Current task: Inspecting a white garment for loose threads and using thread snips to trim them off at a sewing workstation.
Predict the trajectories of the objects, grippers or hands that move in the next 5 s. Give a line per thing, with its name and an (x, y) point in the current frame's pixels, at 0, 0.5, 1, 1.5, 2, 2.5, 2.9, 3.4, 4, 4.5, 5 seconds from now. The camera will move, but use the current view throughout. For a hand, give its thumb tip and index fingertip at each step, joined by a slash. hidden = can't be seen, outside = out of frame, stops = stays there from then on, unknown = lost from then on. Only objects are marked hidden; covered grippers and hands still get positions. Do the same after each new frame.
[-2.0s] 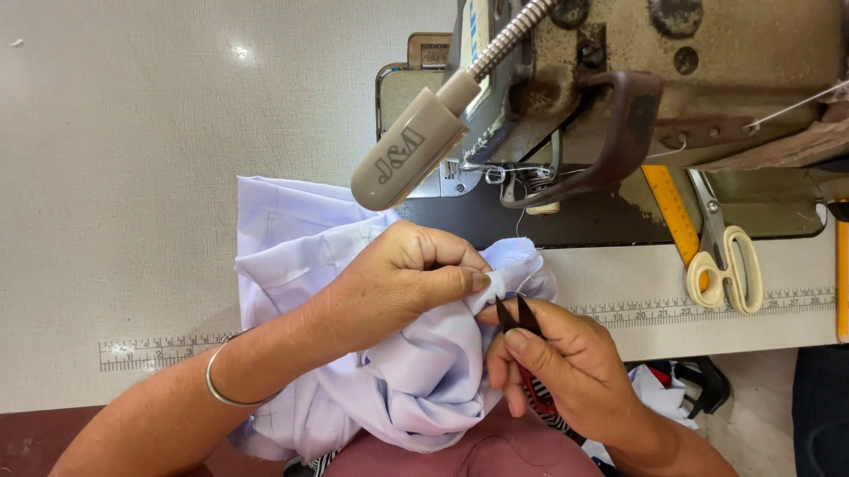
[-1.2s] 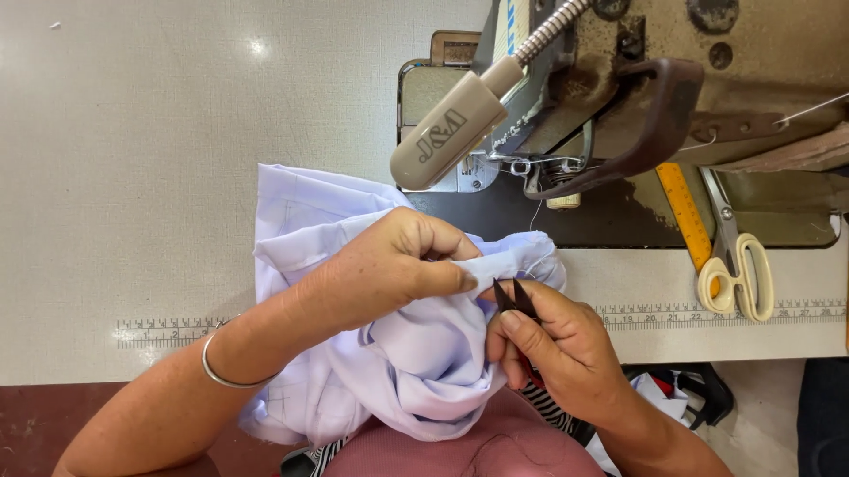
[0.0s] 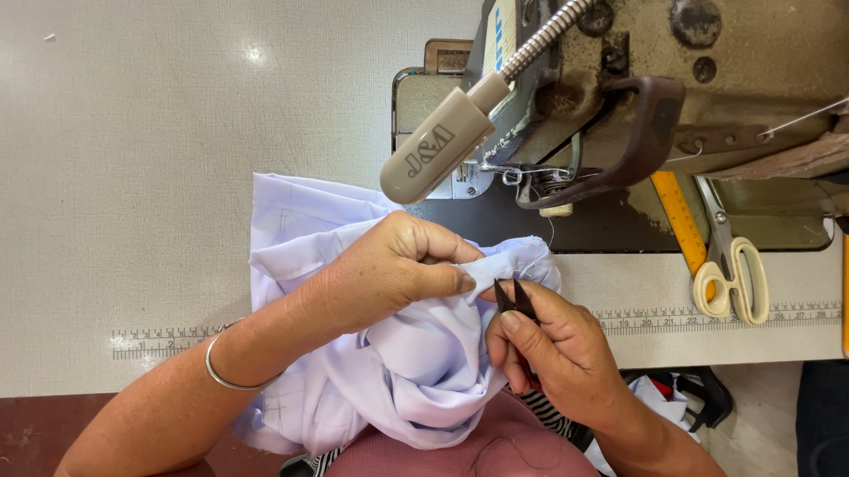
black and red thread snips: (520, 321) (514, 320) (514, 318) (506, 308) (560, 316) (569, 316) (606, 322) (588, 280) (635, 281) (522, 342) (515, 340)
left hand: (472, 286)/(494, 290) (488, 269)/(485, 292) (489, 274)/(485, 300) (487, 282)/(479, 301) (487, 285)/(489, 300) (504, 304)/(503, 303) (479, 300)/(481, 302) (455, 333)/(487, 305) (453, 315)/(464, 306) (476, 272)/(466, 302) (477, 269)/(463, 303)
right hand: (508, 316)/(481, 296) (503, 319)/(476, 300) (503, 315)/(486, 319) (498, 316)/(498, 306) (524, 299)/(528, 282) (539, 304)/(539, 322) (570, 338)/(556, 340) (532, 291)/(537, 280) (574, 280)/(568, 253) (506, 331)/(475, 327) (499, 329)/(466, 322)

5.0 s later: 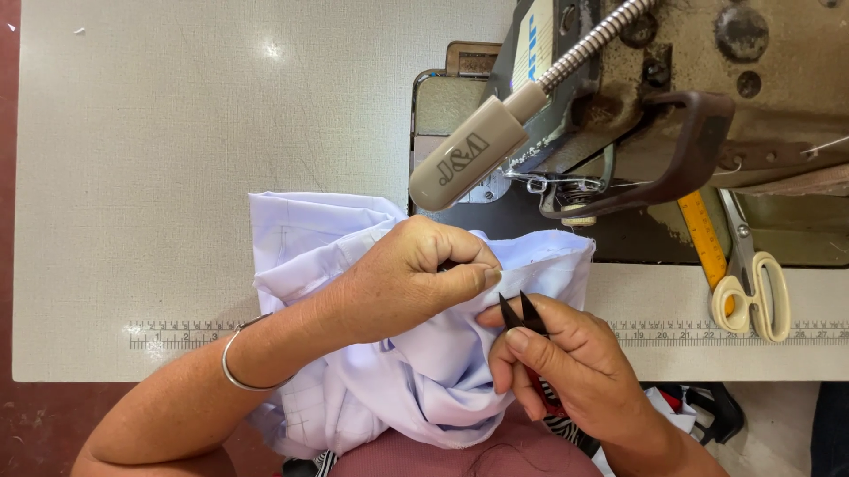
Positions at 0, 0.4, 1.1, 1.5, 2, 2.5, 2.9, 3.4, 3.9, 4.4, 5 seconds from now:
black and red thread snips: (531, 344) (530, 344) (535, 336) (532, 339) (531, 339) (597, 317) (599, 318) (564, 319) (553, 322) stops
left hand: (496, 272)/(480, 305) (494, 275)/(478, 311) (492, 275)/(484, 308) (491, 272)/(477, 302) (491, 275)/(483, 307) (496, 292)/(490, 303) (502, 302)/(503, 301) (483, 292)/(528, 284) (479, 291)/(526, 287) (480, 292)/(522, 296) (519, 272)/(519, 299)
right hand: (515, 333)/(481, 324) (514, 331)/(481, 321) (519, 330)/(487, 317) (517, 330)/(483, 316) (516, 330)/(484, 316) (556, 320)/(552, 308) (560, 307)/(559, 283) (555, 318)/(534, 306) (535, 322)/(511, 306) stops

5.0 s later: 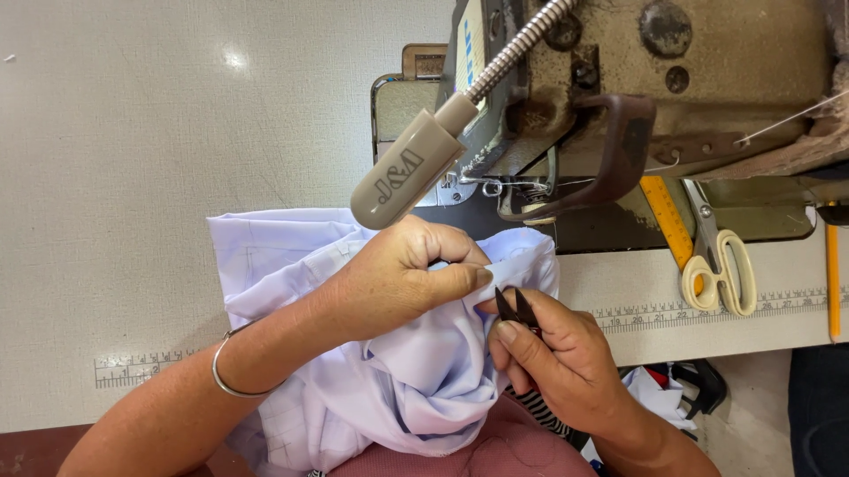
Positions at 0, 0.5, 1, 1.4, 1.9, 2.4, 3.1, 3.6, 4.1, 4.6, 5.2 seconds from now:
white garment: (375, 342) (376, 344) (377, 343) (380, 342) (377, 342) (378, 342) (377, 342) (380, 349) (381, 349) (377, 345) (352, 334)
black and red thread snips: (523, 323) (564, 329) (554, 330) (569, 316) (567, 313) (567, 319) (549, 309) (537, 356) (515, 390) (633, 342) (570, 336)
left hand: (488, 275)/(491, 302) (498, 286)/(480, 311) (497, 301)/(491, 318) (489, 290)/(479, 306) (492, 302)/(489, 316) (492, 300)/(486, 316) (486, 323)/(490, 316) (470, 331)/(479, 329) (465, 353)/(487, 355) (475, 382)/(472, 338) (408, 332)/(413, 325)
right hand: (504, 325)/(483, 311) (524, 314)/(521, 297) (527, 311)/(522, 319) (527, 316)/(518, 324) (523, 314)/(522, 306) (521, 317)/(522, 327) (516, 321)/(520, 334) (502, 347)/(494, 346) (501, 387)/(495, 368) (566, 331)/(569, 279) (547, 291)/(534, 303)

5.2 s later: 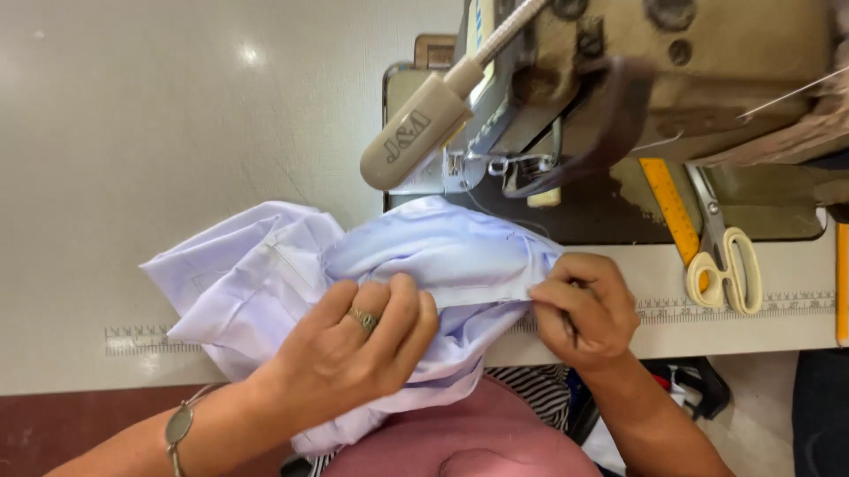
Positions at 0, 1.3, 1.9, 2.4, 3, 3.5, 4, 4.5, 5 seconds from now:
black and red thread snips: (572, 318) (570, 344) (538, 300) (544, 301) (544, 308) (543, 371) (538, 363) (538, 355) (516, 348)
left hand: (413, 300)/(418, 295) (460, 286)/(465, 307) (457, 297)/(459, 306) (453, 297)/(457, 303) (476, 306)/(466, 307) (481, 320)/(480, 319) (480, 331)/(482, 331) (483, 335)/(482, 335) (407, 345)/(420, 340)
right hand: (550, 275)/(537, 284) (549, 341)/(539, 334) (501, 286)/(509, 318) (501, 292)/(502, 324) (510, 295)/(504, 317) (557, 346)/(495, 361) (541, 319)/(498, 353) (537, 316)/(509, 351) (505, 382)/(519, 315)

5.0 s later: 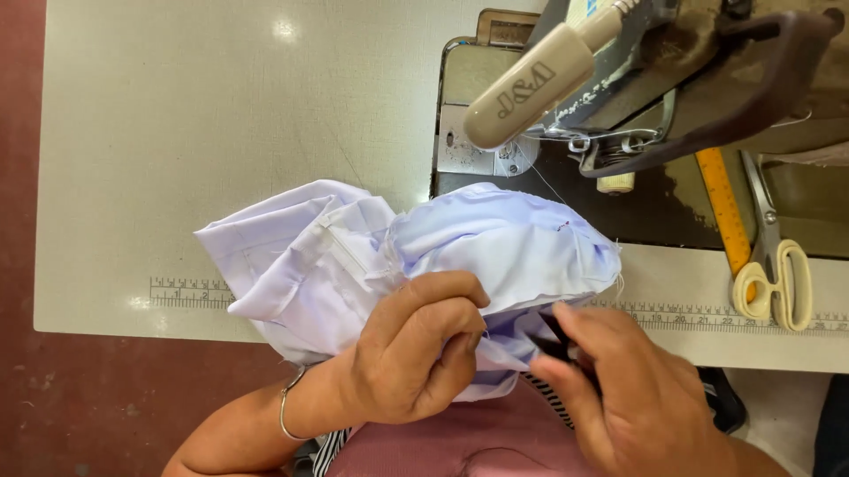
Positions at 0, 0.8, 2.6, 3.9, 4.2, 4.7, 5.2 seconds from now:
white garment: (409, 285) (412, 276) (48, 353) outside outside outside hidden
black and red thread snips: (557, 342) (514, 316) (509, 293) (279, 51) (338, 86) hidden hidden
left hand: (460, 326)/(470, 322) (477, 336)/(483, 325) outside outside outside outside unknown
right hand: (544, 375)/(563, 309) (524, 330)/(531, 309) (490, 292)/(482, 279) (257, 83)/(279, 31) (315, 112)/(336, 58) outside outside

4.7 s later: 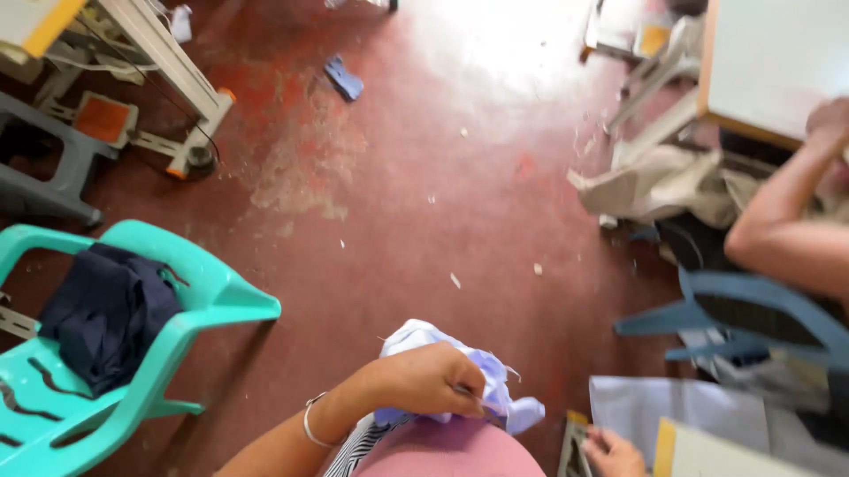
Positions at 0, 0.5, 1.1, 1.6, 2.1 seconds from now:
white garment: (444, 378) (476, 70) outside hidden hidden
black and red thread snips: hidden hidden (606, 121) outside outside
left hand: (476, 407)/(463, 409) (507, 88)/(504, 94) outside unknown
right hand: (583, 439)/(586, 424) (557, 324)/(559, 325) (599, 117)/(596, 122) outside outside

